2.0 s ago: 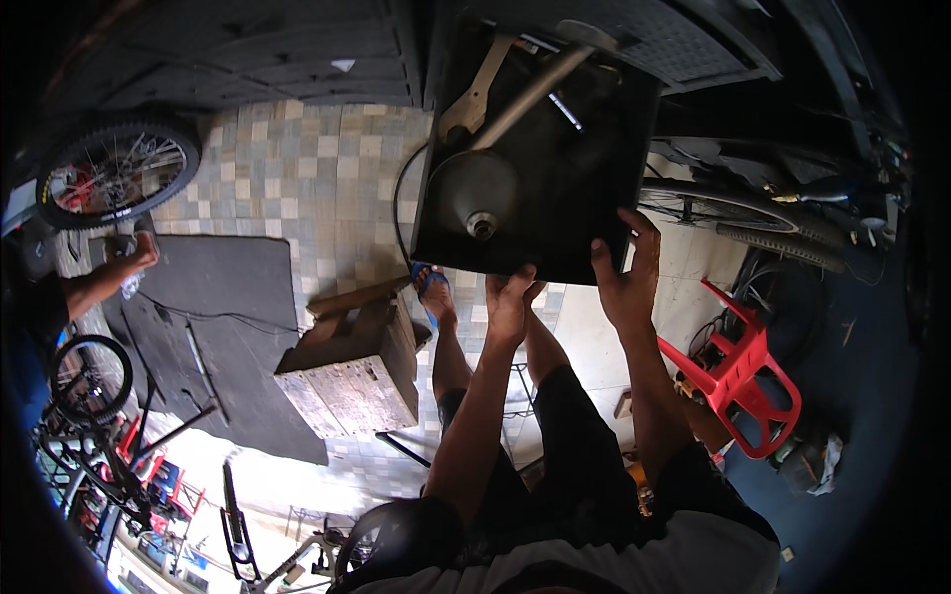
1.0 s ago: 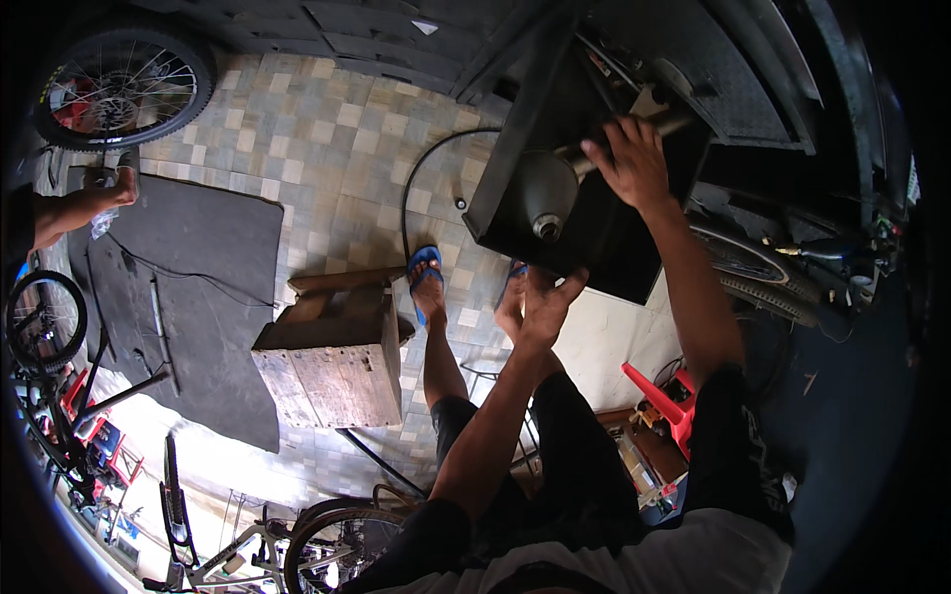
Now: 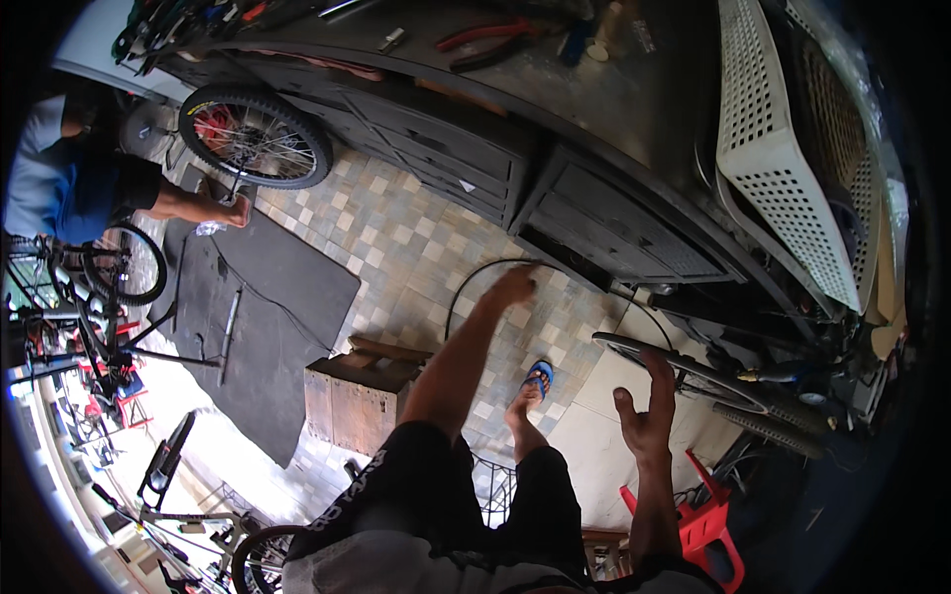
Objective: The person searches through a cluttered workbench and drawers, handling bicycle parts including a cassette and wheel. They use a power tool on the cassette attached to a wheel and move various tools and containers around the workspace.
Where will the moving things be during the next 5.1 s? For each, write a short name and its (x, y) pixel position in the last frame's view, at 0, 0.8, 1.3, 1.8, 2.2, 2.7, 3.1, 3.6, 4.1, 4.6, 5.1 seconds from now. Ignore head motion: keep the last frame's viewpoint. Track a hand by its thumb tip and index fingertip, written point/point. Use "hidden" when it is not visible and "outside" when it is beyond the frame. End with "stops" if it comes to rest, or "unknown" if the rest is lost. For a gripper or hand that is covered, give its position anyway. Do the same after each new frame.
black drawer of yellow and black parts: (453, 193) (466, 191) (439, 207) (436, 221) (430, 218) (430, 218) (430, 218) (430, 218) (430, 218) (430, 218) (460, 186)
plastic bag with yellow label: hidden hidden (464, 259) (464, 259) (464, 259) (464, 259) (453, 239) (417, 207) (460, 243) (460, 243) hidden
small metal socket tool: (494, 309) (494, 309) (494, 309) (500, 321) (505, 330) (510, 341) (533, 371) (526, 376) (544, 395) (560, 400) (568, 393)
left hand: (532, 280)/(543, 259) (439, 172)/(464, 178) (403, 231)/(439, 230) (393, 258)/(419, 252) (396, 269)/(403, 267) (470, 272)/(473, 233) (436, 249)/(442, 239) (421, 226)/(417, 208) (435, 261)/(404, 247) (432, 272)/(416, 271) (479, 222)/(473, 211)
right hand: (611, 389)/(643, 351) (562, 92)/(596, 50) (584, 92)/(611, 55) (492, 268)/(498, 253) (501, 332)/(504, 326) (504, 348)/(505, 343) (526, 373)/(528, 366) (519, 378)/(520, 370) (532, 394)/(534, 388) (551, 397)/(556, 392) (561, 387)/(564, 383)

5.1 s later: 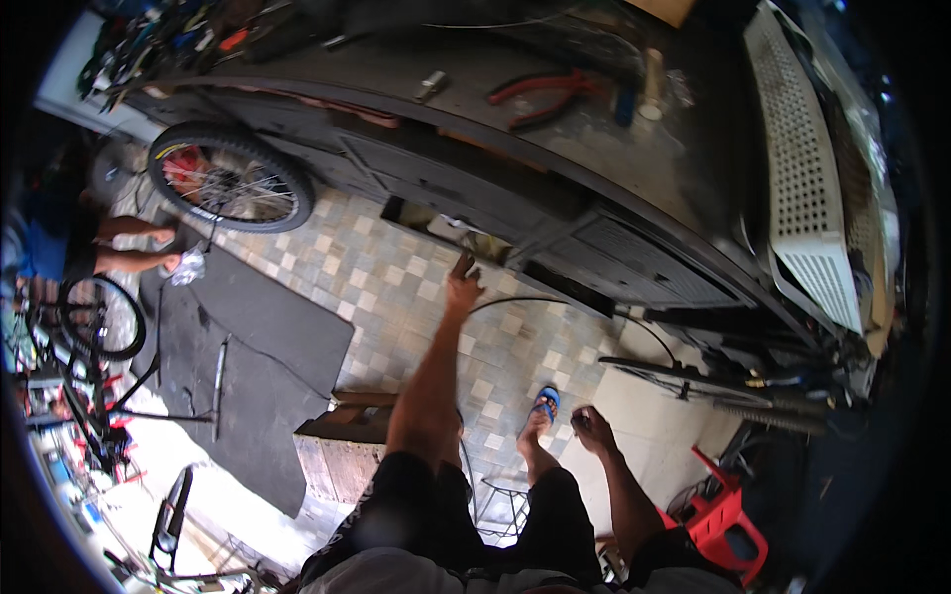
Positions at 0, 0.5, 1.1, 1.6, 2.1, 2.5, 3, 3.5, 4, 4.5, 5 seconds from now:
small metal socket tool: (581, 422) (593, 383) (695, 340) (703, 309) hidden hidden hidden hidden hidden hidden hidden
tread-plate drawer with yellow-handled tools: (654, 264) (654, 264) (648, 262) (636, 282) (628, 278) (614, 264) hidden hidden hidden hidden hidden
metal parts tray: hidden hidden (695, 202) (695, 202) (703, 259) (683, 252) (673, 332) (622, 355) (621, 352) (620, 354) (631, 361)
rusty freewheel sprocket: hidden hidden hidden hidden hidden hidden (585, 354) (585, 354) (585, 354) (585, 354) (604, 356)
brake disc rotor: hidden hidden hidden hidden hidden hidden hidden (590, 382) (590, 382) (590, 382) (633, 385)
left hand: (469, 272)/(459, 259) (627, 262)/(636, 257) (650, 278)/(645, 266) (626, 344)/(623, 329) (613, 292)/(620, 283) (604, 282)/(607, 276) (577, 369)/(576, 341) (524, 437)/(527, 409) (521, 430)/(519, 410) (523, 435)/(527, 413) (529, 437)/(534, 414)
right hand: (574, 418)/(576, 413) (603, 362)/(603, 363) (688, 341)/(710, 325) (708, 304)/(718, 288) (696, 232)/(686, 224) (691, 230)/(692, 222) (644, 402)/(645, 400) (600, 459)/(597, 456) (586, 462)/(571, 471) (624, 450)/(652, 417) (629, 404)/(635, 371)

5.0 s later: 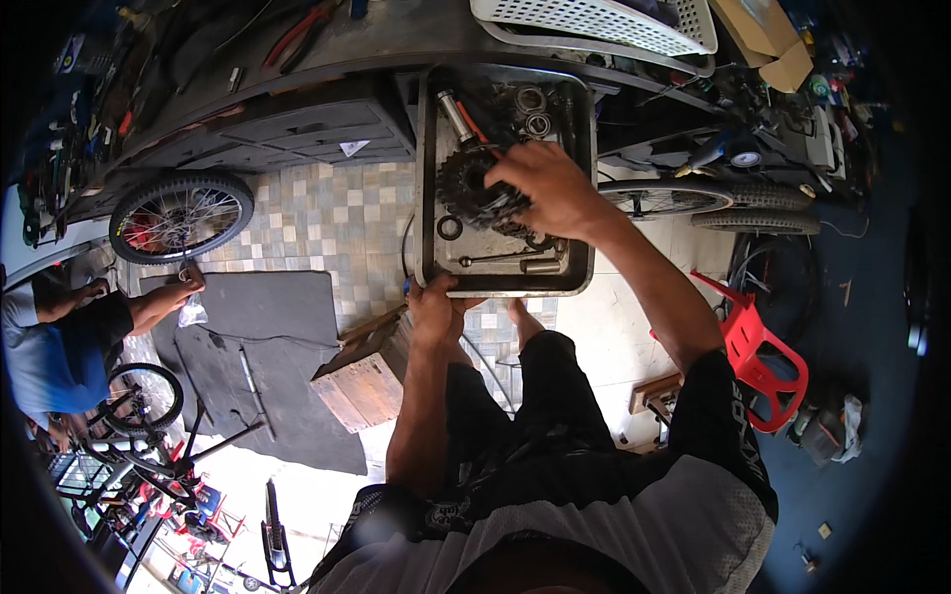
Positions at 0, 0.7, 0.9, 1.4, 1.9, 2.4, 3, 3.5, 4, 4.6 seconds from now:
metal parts tray: (505, 181) (503, 179) (504, 177) (508, 178) (505, 143) (512, 76) (526, 25) (421, 95) hidden hidden
brake disc rotor: (513, 200) (538, 208) (504, 228) (485, 213) (485, 213) hidden hidden hidden hidden hidden
black handlebar grip: (518, 145) (536, 143) (547, 147) (547, 147) (547, 147) hidden hidden hidden hidden hidden
red socket set case: hidden hidden hidden hidden hidden hidden (247, 45) (247, 45) (250, 82) (256, 127)
left hand: (449, 278)/(451, 258) (448, 276)/(451, 260) (449, 278)/(451, 262) (451, 278)/(455, 261) (468, 215)/(462, 194) (482, 236)/(476, 207) (482, 296)/(478, 286) (392, 275)/(399, 265) (185, 152)/(187, 141) (191, 122)/(202, 117)
right hand: (510, 217)/(492, 183) (568, 191)/(577, 156) (527, 239)/(512, 226) (576, 234)/(594, 206) (594, 174)/(598, 154) (575, 105)/(537, 117) (579, 42)/(566, 50) (409, 140)/(408, 144) (366, 256)/(369, 262) (299, 125)/(323, 109)

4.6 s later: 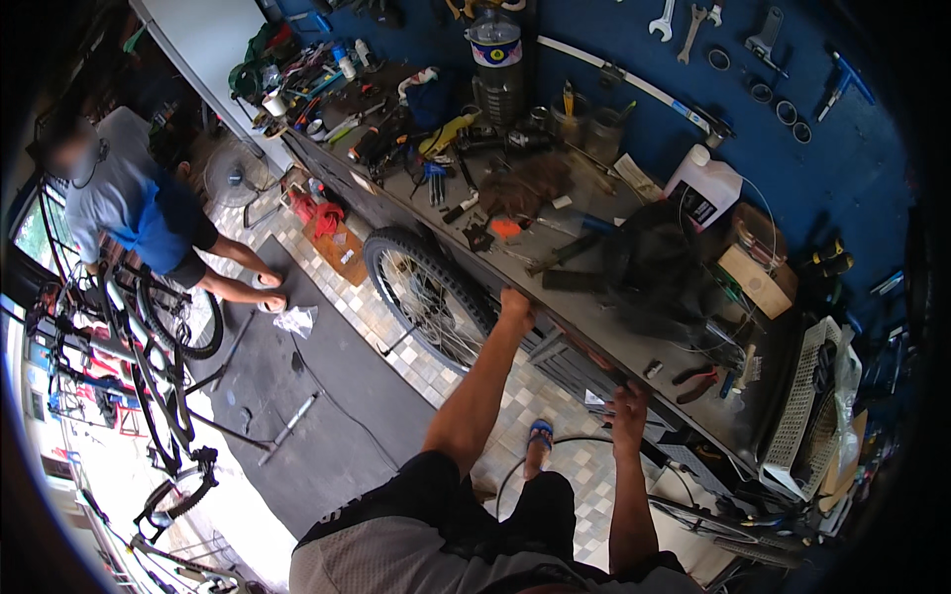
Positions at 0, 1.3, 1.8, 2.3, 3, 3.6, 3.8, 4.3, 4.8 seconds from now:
red socket set case: (557, 330) (492, 364) (510, 350) (549, 341) (560, 329) hidden hidden hidden hidden
brown rag: (523, 186) (523, 186) (523, 186) (523, 186) (523, 186) (523, 186) (523, 186) (523, 186) (544, 185)
left hand: (524, 273)/(528, 273) (473, 347)/(467, 360) (494, 316)/(482, 336) (507, 294)/(504, 290) (495, 273)/(492, 261) (438, 401)/(431, 374) (415, 427)/(412, 408) (484, 306)/(487, 288) (539, 212)/(535, 181)
right hand: (617, 394)/(626, 385) (569, 460)/(563, 432) (598, 422)/(584, 393) (558, 390)/(613, 376) (593, 353)/(609, 363) (604, 442)/(619, 434) (627, 447)/(647, 429) (623, 329)/(659, 253) (642, 310)/(664, 264)

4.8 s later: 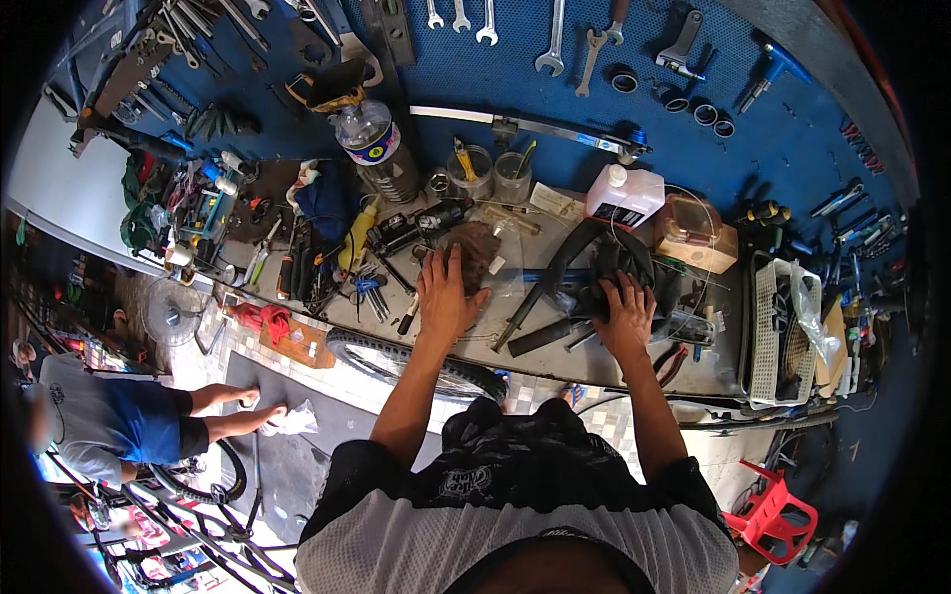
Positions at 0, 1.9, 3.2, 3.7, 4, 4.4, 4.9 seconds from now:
brown rag: (468, 255) (485, 282) stops
left hand: (474, 282)/(458, 256) (470, 316)/(473, 278) (450, 317)/(453, 283) (453, 315)/(461, 288) stops

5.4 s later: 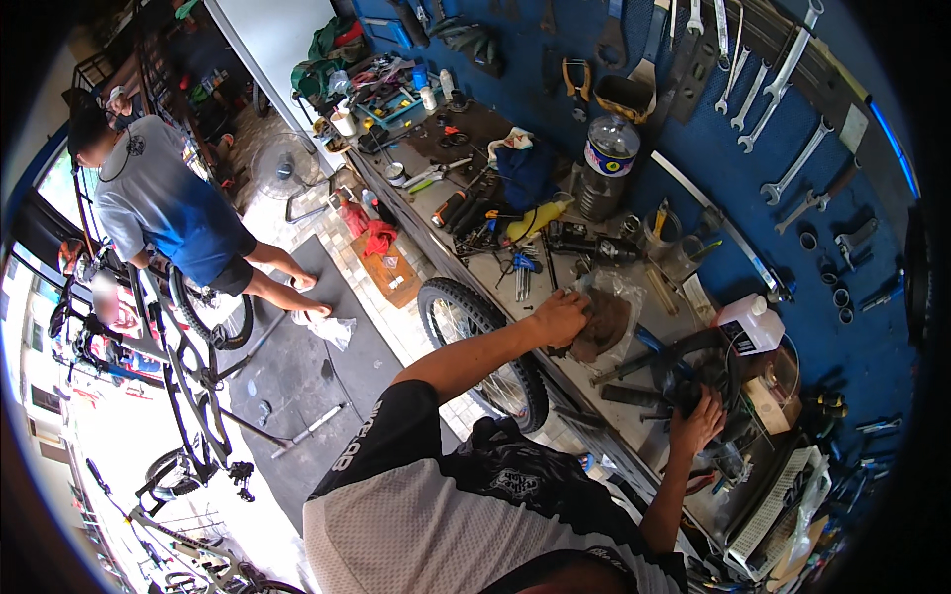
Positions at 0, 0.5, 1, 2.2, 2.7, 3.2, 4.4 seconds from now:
black inner tube bundle: (692, 374) (689, 379) (684, 379) (661, 336) (661, 336) (661, 336) hidden
brown rag: (599, 324) (598, 324) (584, 317) (627, 323) (627, 323) (627, 323) hidden
right hand: (682, 413)/(707, 386) (680, 415)/(705, 387) (666, 415)/(712, 387) outside outside outside outside

